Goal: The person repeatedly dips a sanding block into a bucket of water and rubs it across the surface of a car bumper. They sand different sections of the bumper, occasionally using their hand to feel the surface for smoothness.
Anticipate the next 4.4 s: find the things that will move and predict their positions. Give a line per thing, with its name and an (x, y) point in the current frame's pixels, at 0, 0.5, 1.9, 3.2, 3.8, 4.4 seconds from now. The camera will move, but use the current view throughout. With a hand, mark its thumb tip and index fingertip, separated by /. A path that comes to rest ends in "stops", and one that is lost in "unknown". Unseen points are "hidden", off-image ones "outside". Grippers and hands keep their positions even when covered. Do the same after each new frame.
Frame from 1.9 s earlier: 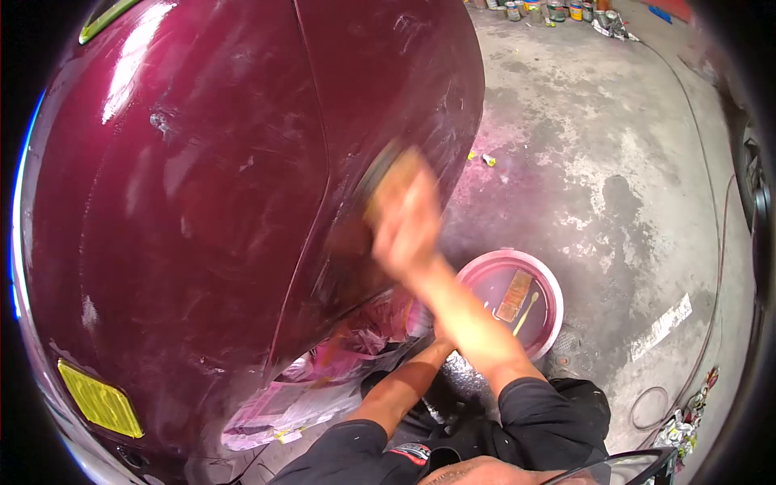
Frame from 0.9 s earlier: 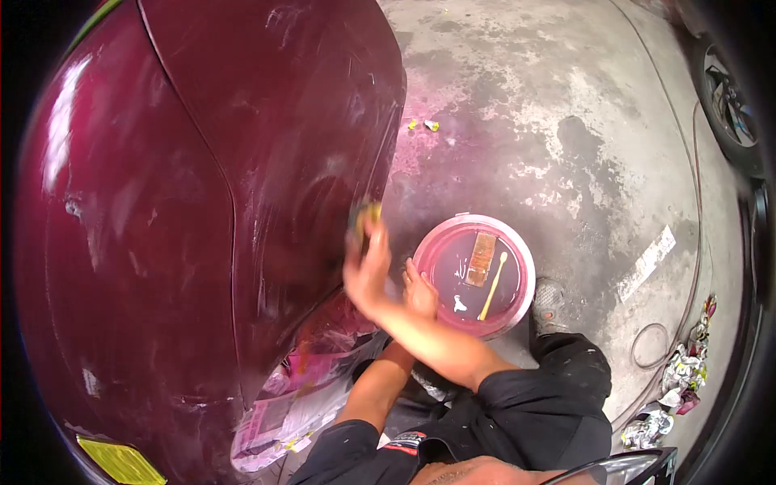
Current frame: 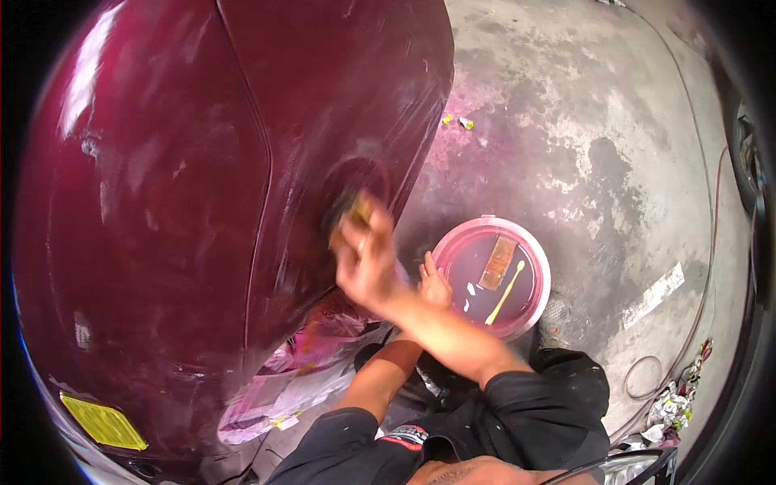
yellow sanding block wrapped in gray sandpaper: (349, 213) (407, 78) (410, 276) (479, 276) (428, 202) (272, 65)
left hand: (442, 267)/(425, 250) (443, 271)/(427, 255) (431, 273)/(424, 264) (485, 269)/(471, 280) (451, 207)/(425, 184) (259, 109)/(258, 40)
right hand: (349, 215)/(361, 196) (381, 115)/(391, 95) (395, 264)/(387, 268) (473, 212)/(462, 202) (461, 235)/(451, 227) (454, 253)/(443, 241)

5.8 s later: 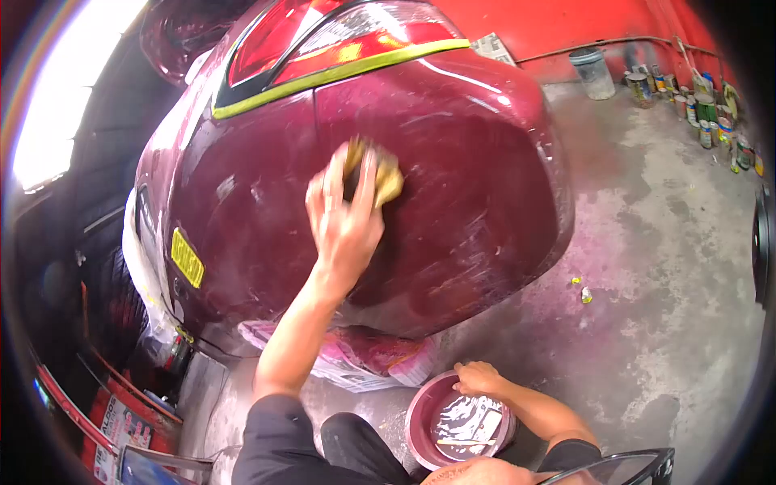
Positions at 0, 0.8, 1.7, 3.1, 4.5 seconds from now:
yellow sanding block wrapped in gray sandpaper: (372, 175) (416, 130) (536, 117) (524, 171) (531, 179)
left hand: (367, 178)/(370, 142) (388, 138)/(422, 108) (500, 147)/(538, 113) (492, 194)/(526, 167) (510, 203)/(537, 179)

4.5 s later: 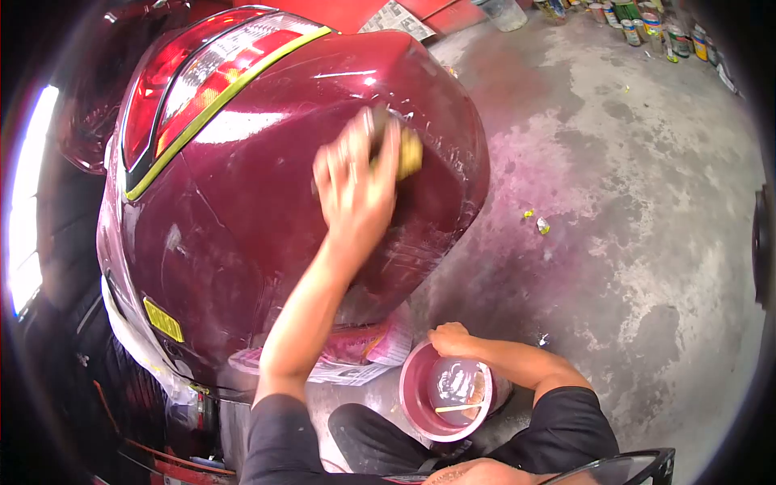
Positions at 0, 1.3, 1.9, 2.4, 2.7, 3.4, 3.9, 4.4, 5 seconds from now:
yellow sanding block wrapped in gray sandpaper: (394, 144) (392, 141) (388, 174) (373, 130) (371, 119) (386, 222) (433, 173) (438, 227) (401, 306)
left hand: (384, 174)/(398, 142) (371, 176)/(391, 132) (372, 215)/(383, 173) (348, 181)/(359, 136) (350, 163)/(362, 120) (377, 235)/(387, 210) (417, 203)/(435, 172) (430, 243)/(441, 222) (401, 314)/(407, 296)
right hand: (442, 347)/(439, 342) (443, 345)/(442, 339) (441, 347)/(438, 341) (441, 344)/(439, 339) (441, 344)/(439, 337) (439, 342)/(438, 336) (441, 344)/(439, 338) (439, 342)/(439, 339) (446, 340)/(443, 326)

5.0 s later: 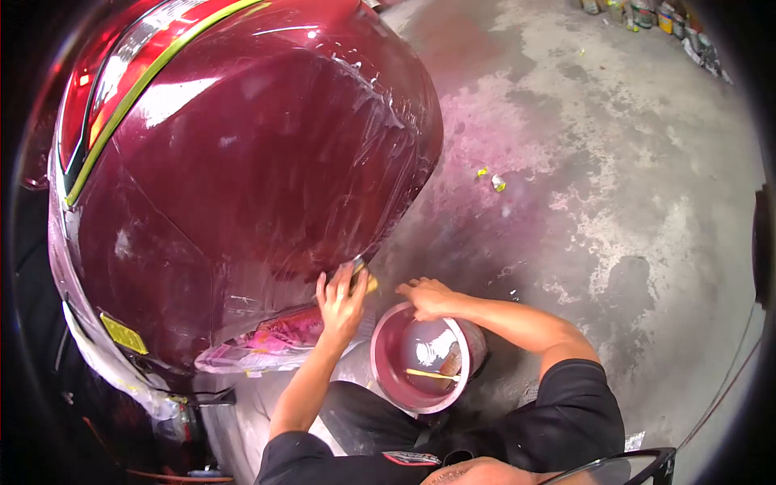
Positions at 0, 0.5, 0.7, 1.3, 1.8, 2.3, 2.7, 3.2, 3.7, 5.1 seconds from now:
yellow sanding block wrapped in gray sandpaper: (360, 276) (384, 317) (393, 325) (386, 350) (390, 213) (340, 249) (330, 292) (320, 302) (342, 302) (405, 142)
left hand: (361, 286)/(365, 265) (394, 308)/(390, 306) (394, 306)/(399, 309) (401, 310)/(399, 293) (397, 310)/(391, 290) (318, 282)/(321, 260) (338, 303)/(343, 292) (314, 304)/(319, 294) (314, 317)/(334, 284) (392, 310)/(395, 310)
right hand: (412, 307)/(407, 293) (379, 350)/(387, 315) (391, 346)/(392, 322) (390, 353)/(394, 338) (401, 199)/(409, 179) (349, 230)/(356, 229) (337, 282)/(336, 275) (327, 326)/(327, 304) (341, 313)/(348, 294) (385, 159)/(402, 136)

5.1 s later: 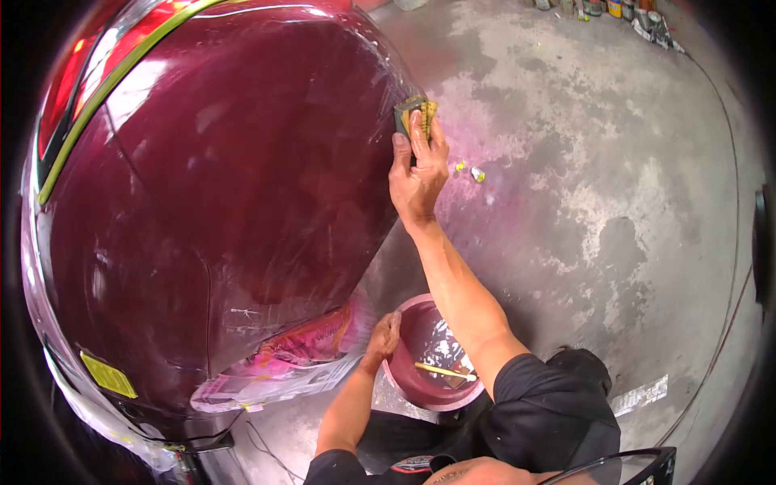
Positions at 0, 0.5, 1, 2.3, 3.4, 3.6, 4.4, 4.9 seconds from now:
yellow sanding block wrapped in gray sandpaper: (415, 120) (421, 133) (385, 230) (419, 145) (420, 140) (382, 221) (421, 118) (370, 167)
left hand: (398, 310)/(398, 312) (400, 318)/(397, 316) (400, 328)/(397, 317) (397, 316)/(394, 314) stops
right hand: (395, 139)/(413, 114) (397, 168)/(418, 144) (373, 226)/(393, 209) (395, 166)/(416, 143) (393, 174)/(410, 154) (366, 221)/(380, 199) (393, 150)/(405, 129) (361, 183)/(365, 161)

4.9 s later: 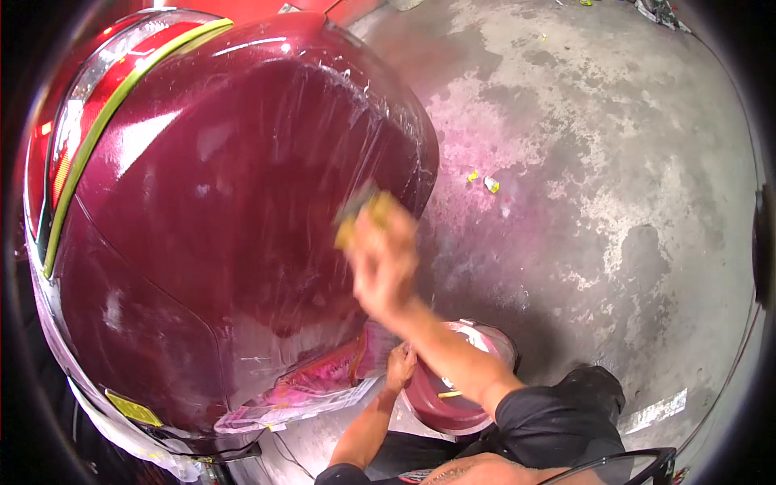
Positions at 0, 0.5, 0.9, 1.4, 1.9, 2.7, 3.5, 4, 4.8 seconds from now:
yellow sanding block wrapped in gray sandpaper: (363, 215) (376, 252) (408, 229) (415, 180) (338, 287) (374, 280) (399, 258) (394, 350) (270, 280)
left hand: (417, 341)/(415, 343) (416, 345)/(413, 338) (415, 349)/(416, 342) (415, 340)/(416, 339) (416, 341)/(416, 335) (420, 345)/(418, 338) (402, 328)/(393, 314) (373, 395)/(350, 288) (269, 293)/(264, 252)
right hand: (355, 232)/(355, 211) (364, 259)/(372, 238) (388, 245)/(405, 226) (386, 221)/(399, 198) (345, 274)/(346, 259) (367, 270)/(386, 249) (402, 246)/(394, 229) (387, 303)/(348, 333) (410, 188)/(433, 173)

